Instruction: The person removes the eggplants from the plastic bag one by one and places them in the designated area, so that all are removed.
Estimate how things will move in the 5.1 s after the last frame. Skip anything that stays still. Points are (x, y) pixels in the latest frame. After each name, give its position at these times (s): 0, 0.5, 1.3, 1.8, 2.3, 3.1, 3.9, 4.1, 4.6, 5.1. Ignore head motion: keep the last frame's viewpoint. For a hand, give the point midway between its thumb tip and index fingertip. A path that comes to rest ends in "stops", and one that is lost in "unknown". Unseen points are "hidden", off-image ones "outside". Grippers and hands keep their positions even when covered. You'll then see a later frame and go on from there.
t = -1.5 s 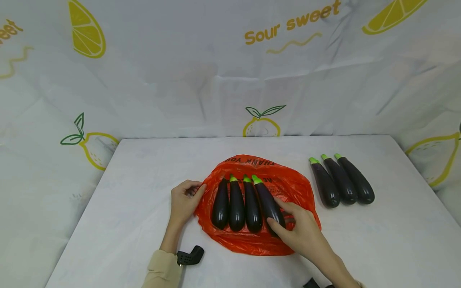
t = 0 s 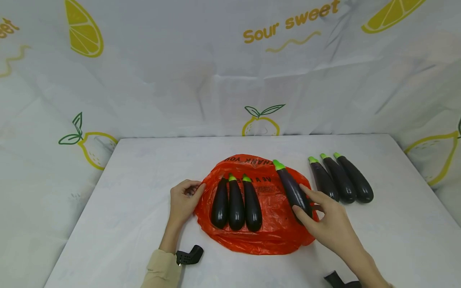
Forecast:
dark purple eggplant: (294, 192) (313, 184) (341, 174) (364, 168) (374, 169) (371, 171) stops
right hand: (302, 199) (321, 191) (353, 180) (376, 172) (388, 171) (387, 176) (387, 176) (387, 176) (390, 175) (380, 173)

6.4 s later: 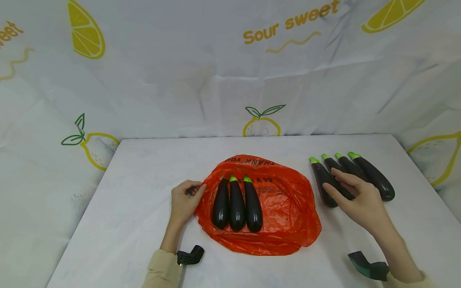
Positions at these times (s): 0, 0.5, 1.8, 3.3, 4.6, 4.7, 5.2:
dark purple eggplant: (253, 206) (253, 206) (253, 206) (254, 204) (259, 205) (259, 205) (267, 204)
right hand: (334, 181) (317, 185) (269, 199) (259, 204) (264, 207) (265, 208) (273, 207)

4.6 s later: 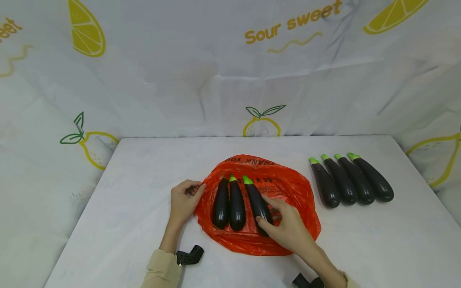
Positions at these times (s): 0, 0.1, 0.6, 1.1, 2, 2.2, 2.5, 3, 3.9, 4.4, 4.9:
dark purple eggplant: (259, 205) (259, 205) (267, 204) (277, 199) (303, 187) (310, 186) (323, 181) (338, 176) (379, 168) (394, 165) (393, 169)
right hand: (264, 208) (265, 208) (273, 207) (283, 204) (310, 194) (317, 191) (330, 186) (346, 183) (387, 173) (408, 167) (406, 170)

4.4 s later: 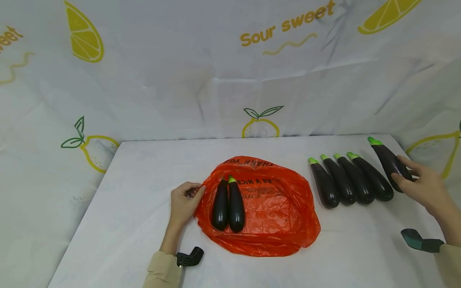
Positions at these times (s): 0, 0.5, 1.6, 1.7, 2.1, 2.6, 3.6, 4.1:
dark purple eggplant: (391, 164) (391, 168) (386, 173) stops
right hand: (407, 166) (406, 169) (402, 173) (402, 173) (401, 173) (402, 173) (372, 171) (334, 175)

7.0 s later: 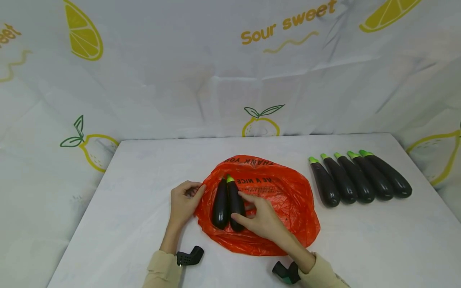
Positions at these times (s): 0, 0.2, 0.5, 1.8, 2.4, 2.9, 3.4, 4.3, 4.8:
dark purple eggplant: (236, 204) (237, 204) (238, 202) (258, 204) (277, 206) (292, 210) (319, 217) (359, 238) (361, 245)
right hand: (239, 205) (240, 204) (244, 204) (264, 208) (283, 211) (298, 214) (326, 222) (366, 239) (368, 248)

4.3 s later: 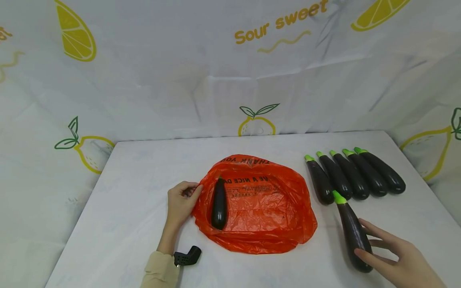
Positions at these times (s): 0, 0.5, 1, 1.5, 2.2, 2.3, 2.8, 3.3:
right hand: (361, 236) (364, 244) (361, 242) (360, 238) (363, 234) (364, 232) (351, 220) (328, 214)

